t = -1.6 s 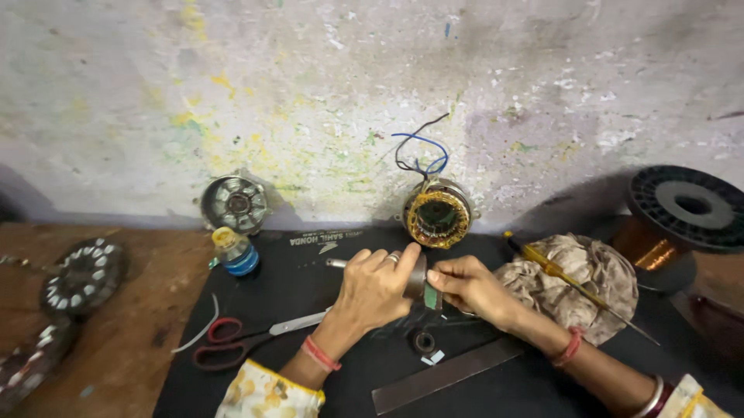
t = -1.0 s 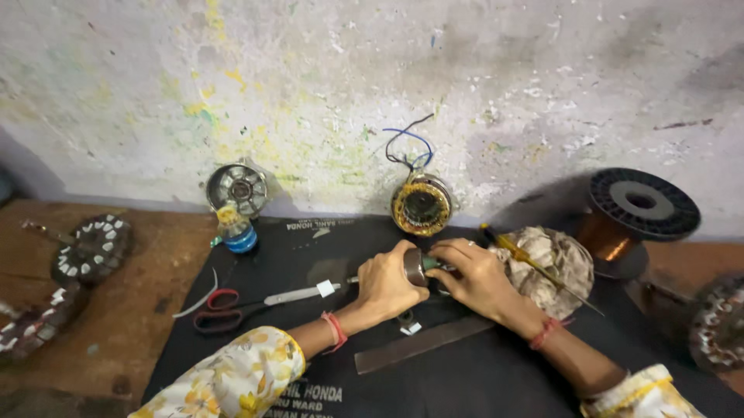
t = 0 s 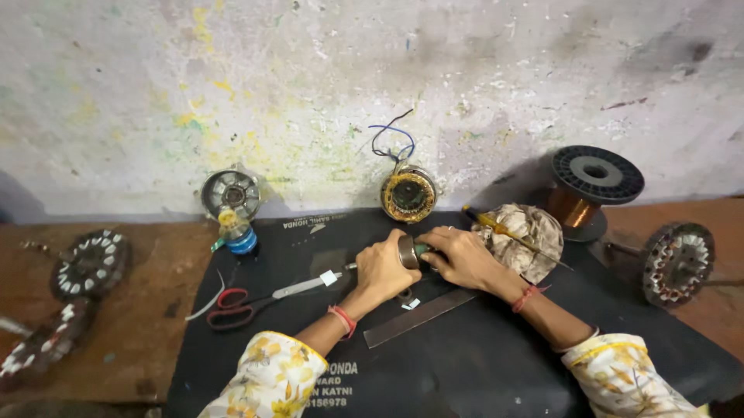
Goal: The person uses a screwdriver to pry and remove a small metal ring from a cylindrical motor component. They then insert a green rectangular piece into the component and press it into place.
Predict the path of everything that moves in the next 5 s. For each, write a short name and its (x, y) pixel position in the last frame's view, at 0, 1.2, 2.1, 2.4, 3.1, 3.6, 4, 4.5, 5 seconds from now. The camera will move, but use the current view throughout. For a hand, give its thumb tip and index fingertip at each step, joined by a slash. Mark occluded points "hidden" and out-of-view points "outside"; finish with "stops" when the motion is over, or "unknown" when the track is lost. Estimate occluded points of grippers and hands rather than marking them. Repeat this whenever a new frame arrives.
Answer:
cylindrical metal rotor with shaft: (407, 253) (409, 251) (406, 249) (402, 243) (399, 240) (403, 244) stops
green sandpaper strip: (422, 250) (425, 248) (420, 247) (418, 242) (412, 237) (415, 241) stops
left hand: (417, 272)/(405, 240) (420, 268)/(407, 235) (413, 272)/(408, 239) (412, 261)/(402, 228) (411, 259)/(401, 227) (410, 254)/(407, 223) (412, 263)/(406, 228) stops
right hand: (428, 258)/(422, 242) (430, 255)/(427, 242) (427, 256)/(423, 241) (420, 247)/(416, 235) (423, 246)/(417, 229) (418, 247)/(421, 247) (423, 249)/(423, 235) stops

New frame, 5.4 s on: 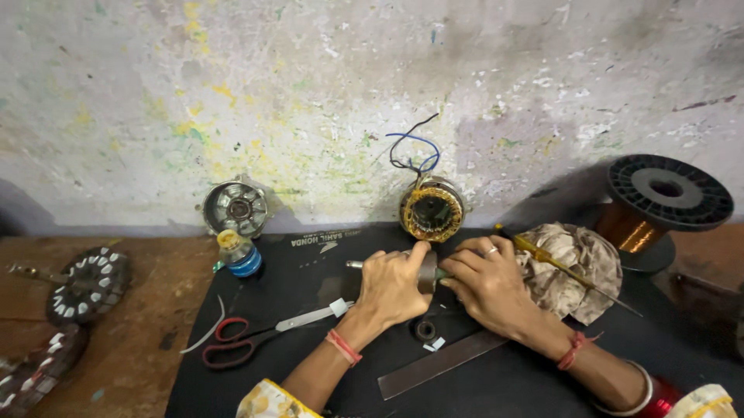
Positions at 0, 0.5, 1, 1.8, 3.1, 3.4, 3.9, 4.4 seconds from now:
cylindrical metal rotor with shaft: (424, 272) (428, 275) (425, 272) (429, 274) (420, 257) (422, 256) (411, 251) (401, 245)
green sandpaper strip: (441, 274) (445, 288) (441, 272) (446, 272) (449, 250) (450, 255) (442, 240) hidden
left hand: (426, 292)/(426, 248) (433, 293)/(432, 248) (433, 289)/(431, 247) (437, 294)/(433, 250) (437, 290)/(437, 247) (438, 284)/(425, 236) (441, 272)/(420, 235) (426, 266)/(409, 232)
right hand: (447, 284)/(445, 266) (449, 275)/(455, 286) (449, 285)/(445, 259) (448, 277)/(457, 275) (460, 275)/(461, 255) (450, 263)/(454, 249) (453, 245)/(452, 235) (413, 231)/(420, 232)

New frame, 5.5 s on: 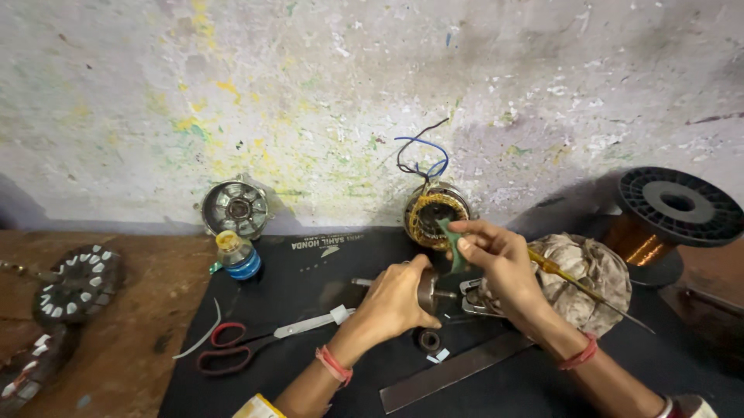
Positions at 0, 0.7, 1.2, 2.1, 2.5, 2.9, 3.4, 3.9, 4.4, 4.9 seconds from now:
green sandpaper strip: (452, 244) (439, 286) (442, 294) (444, 307) (441, 306) (445, 306) (438, 304) (439, 292) stops
left hand: (440, 327)/(429, 270) (441, 313)/(421, 276) (442, 315)/(422, 282) (439, 315)/(429, 278) (433, 314)/(428, 276) (436, 317)/(426, 272) (425, 312)/(424, 274) (441, 318)/(428, 277) (433, 314)/(424, 263) (428, 318)/(428, 280)
right hand: (459, 243)/(449, 226) (438, 272)/(431, 263) (438, 270)/(435, 264) (437, 287)/(438, 275) (438, 285)/(438, 278) (437, 291)/(438, 278) (436, 279)/(434, 269) (438, 262)/(444, 275) (441, 272)/(438, 265) (440, 273)/(436, 265)

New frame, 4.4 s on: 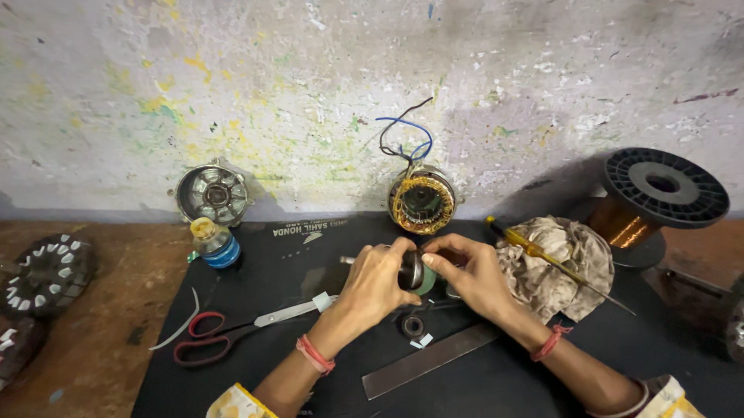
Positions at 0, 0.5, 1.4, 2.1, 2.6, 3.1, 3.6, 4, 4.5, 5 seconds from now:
left hand: (420, 302)/(412, 250) (414, 306)/(415, 267) (422, 311)/(407, 264) (427, 309)/(409, 264) (426, 306)/(407, 272) (426, 311)/(409, 269) (424, 312)/(410, 263) (424, 313)/(407, 263) (425, 318)/(410, 268) (426, 312)/(409, 254)
right hand: (428, 258)/(426, 251) (428, 259)/(424, 251) (423, 276)/(416, 250) (428, 269)/(422, 251) (422, 274)/(416, 256) (423, 270)/(420, 253) (420, 278)/(420, 251) (419, 299)/(417, 257) (425, 296)/(415, 256) (424, 307)/(416, 252)

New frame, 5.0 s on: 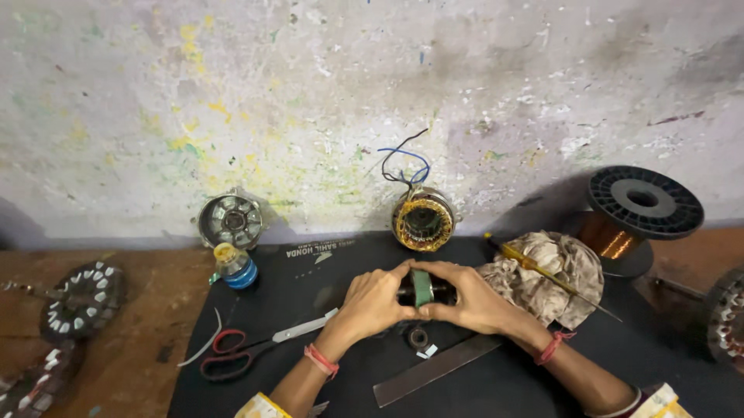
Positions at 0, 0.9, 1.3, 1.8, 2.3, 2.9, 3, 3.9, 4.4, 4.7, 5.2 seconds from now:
green sandpaper strip: (422, 288) (423, 301) (430, 300) (429, 306) (422, 298) (416, 299) (418, 300) (428, 305) (420, 291) (423, 303) (424, 308)
left hand: (428, 319)/(410, 266) (423, 312)/(406, 284) (423, 317)/(406, 288) (422, 314)/(408, 286) (429, 317)/(412, 279) (426, 318)/(416, 278) (425, 319)/(414, 277) (426, 314)/(414, 273) (425, 317)/(413, 280) stops
right hand: (426, 314)/(416, 264) (430, 299)/(420, 271) (428, 282)/(423, 268) (427, 294)/(422, 279) (425, 280)/(422, 274) (426, 284)/(424, 275) (424, 283)/(422, 271) (426, 290)/(427, 276) (425, 305)/(422, 294) (422, 301)/(419, 286) (423, 295)/(421, 280)

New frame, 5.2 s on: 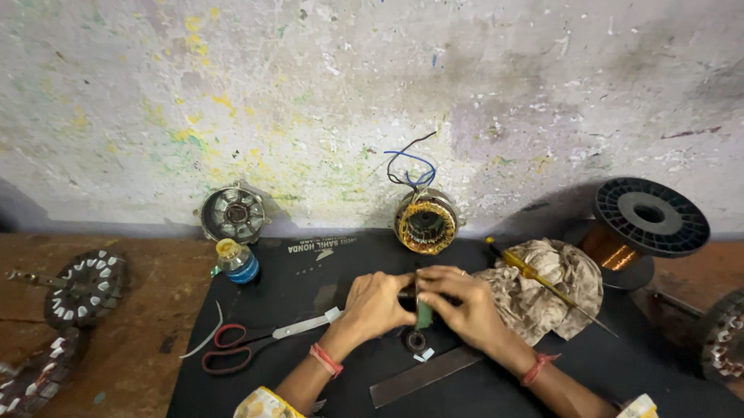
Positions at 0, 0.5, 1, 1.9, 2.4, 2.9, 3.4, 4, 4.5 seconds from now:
green sandpaper strip: (424, 312) (424, 311) (426, 305) (426, 294) (428, 290) (431, 282) (449, 259) (447, 284) (438, 313)
right hand: (424, 299)/(423, 284) (424, 296)/(423, 280) (425, 302)/(424, 278) (424, 293)/(424, 275) (425, 303)/(427, 272) (427, 283)/(430, 273) (463, 247)/(443, 253) (451, 281)/(432, 274) (432, 295)/(425, 276)

